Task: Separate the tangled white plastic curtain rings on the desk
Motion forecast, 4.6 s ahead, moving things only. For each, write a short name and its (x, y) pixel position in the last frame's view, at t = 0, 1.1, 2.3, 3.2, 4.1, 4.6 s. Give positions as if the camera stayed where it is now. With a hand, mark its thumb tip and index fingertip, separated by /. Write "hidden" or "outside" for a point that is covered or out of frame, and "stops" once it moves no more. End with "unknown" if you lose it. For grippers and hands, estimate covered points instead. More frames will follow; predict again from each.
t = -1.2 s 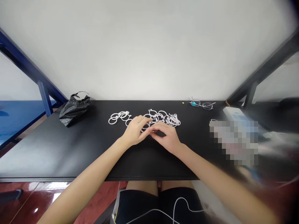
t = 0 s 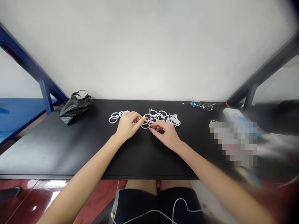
white plastic curtain ring: (136, 121) hidden (124, 124) stops
white plastic curtain ring: (156, 127) (155, 129) (150, 128) (151, 130) (131, 117) (131, 118)
left hand: (144, 117)/(140, 121) (136, 119)/(132, 118) (152, 134)/(153, 126) (154, 135)/(154, 134) (134, 119)/(132, 114) (133, 119)/(131, 115)
right hand: (151, 129)/(149, 129) (152, 130)/(150, 131) (151, 129)/(150, 127) (152, 128)/(155, 132) (147, 136)/(146, 133) (150, 135)/(150, 135)

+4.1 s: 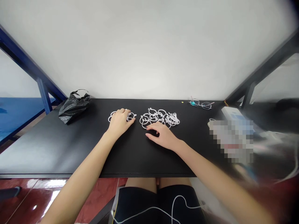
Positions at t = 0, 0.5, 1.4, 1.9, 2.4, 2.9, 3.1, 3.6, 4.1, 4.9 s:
white plastic curtain ring: (146, 124) (146, 126) (153, 118) (151, 118) (148, 120) (141, 116) (131, 109) (130, 118) stops
left hand: (134, 118)/(131, 113) (133, 118)/(131, 114) (148, 127)/(152, 120) (148, 128)/(152, 123) (148, 126)/(148, 127) (142, 113)/(142, 116) (138, 110)/(137, 115) (150, 128)/(150, 123) (149, 130)/(151, 126) (149, 123)/(152, 125)
right hand: (147, 135)/(146, 132) (150, 133)/(150, 134) (156, 123)/(155, 125) (157, 122)/(154, 123) (157, 122)/(155, 121) (157, 121)/(156, 120) (156, 122)/(155, 120) (157, 121)/(156, 119) (157, 121)/(156, 120) (153, 125)/(153, 121)

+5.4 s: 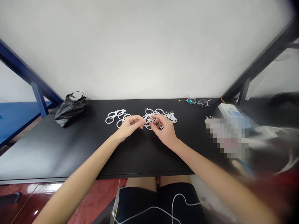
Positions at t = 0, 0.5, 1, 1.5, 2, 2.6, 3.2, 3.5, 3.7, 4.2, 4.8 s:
white plastic curtain ring: (147, 121) (148, 125) (148, 127) (148, 126) (145, 123) (134, 120) (134, 120) (134, 120) hidden hidden hidden
left hand: (146, 121)/(145, 126) (150, 130)/(148, 131) (150, 134)/(152, 122) (150, 135)/(151, 125) (149, 127)/(147, 119) (137, 122)/(137, 116) (137, 121)/(137, 115) (142, 123)/(145, 115) (146, 129)/(151, 116) (149, 128)/(150, 116) (149, 129)/(152, 118)
right hand: (151, 123)/(150, 119) (149, 124)/(147, 124) (149, 126)/(146, 127) (149, 125)/(145, 127) (150, 123)/(148, 122) (147, 130)/(145, 129) (148, 130)/(146, 132) (148, 126)/(146, 128) (150, 123)/(147, 125) (148, 123)/(147, 123) (149, 122)/(148, 119)

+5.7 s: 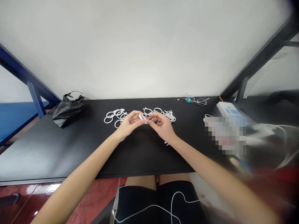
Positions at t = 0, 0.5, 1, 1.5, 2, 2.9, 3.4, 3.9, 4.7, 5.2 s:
white plastic curtain ring: (142, 118) (143, 117) (142, 119) (141, 119) (137, 120) stops
left hand: (144, 120)/(143, 115) (143, 117)/(147, 116) (145, 121)/(147, 120) (145, 121)/(146, 120) (142, 124)/(140, 117) (140, 124)/(139, 118) stops
right hand: (148, 121)/(148, 118) (147, 122)/(147, 120) (146, 125)/(149, 124) (146, 124)/(148, 123) (151, 123)/(149, 123) (152, 124)/(149, 123) (153, 123)/(150, 123) (153, 123)/(150, 123) (157, 119)/(151, 120) (160, 114)/(157, 114)

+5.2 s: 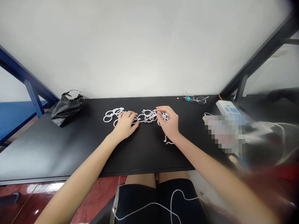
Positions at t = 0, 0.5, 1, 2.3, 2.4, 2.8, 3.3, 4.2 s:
left hand: (138, 121)/(139, 117) (140, 122)/(141, 119) (137, 121)/(139, 121) (148, 129)/(152, 124) (150, 130)/(156, 126) (151, 132)/(159, 122) (152, 131)/(153, 111) (151, 131)/(152, 110)
right hand: (159, 112)/(156, 113) (161, 111)/(159, 110) (162, 108)/(163, 108) (157, 109)/(158, 108) (155, 111)/(156, 109) (157, 111)/(158, 108) (160, 108)/(163, 108) (160, 110)/(160, 108)

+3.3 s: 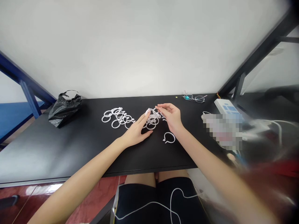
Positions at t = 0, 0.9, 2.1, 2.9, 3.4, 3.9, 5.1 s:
left hand: (151, 131)/(152, 110) (150, 130)/(150, 109) (151, 131)/(154, 116) (151, 130)/(155, 122) (151, 129)/(154, 118) (151, 130)/(154, 118) (146, 126)/(150, 116)
right hand: (158, 107)/(161, 107) (159, 109)/(159, 107) (162, 106)/(162, 106) (160, 104)/(160, 107) (155, 108)/(152, 110) (154, 108)/(151, 112) (156, 108)/(155, 108)

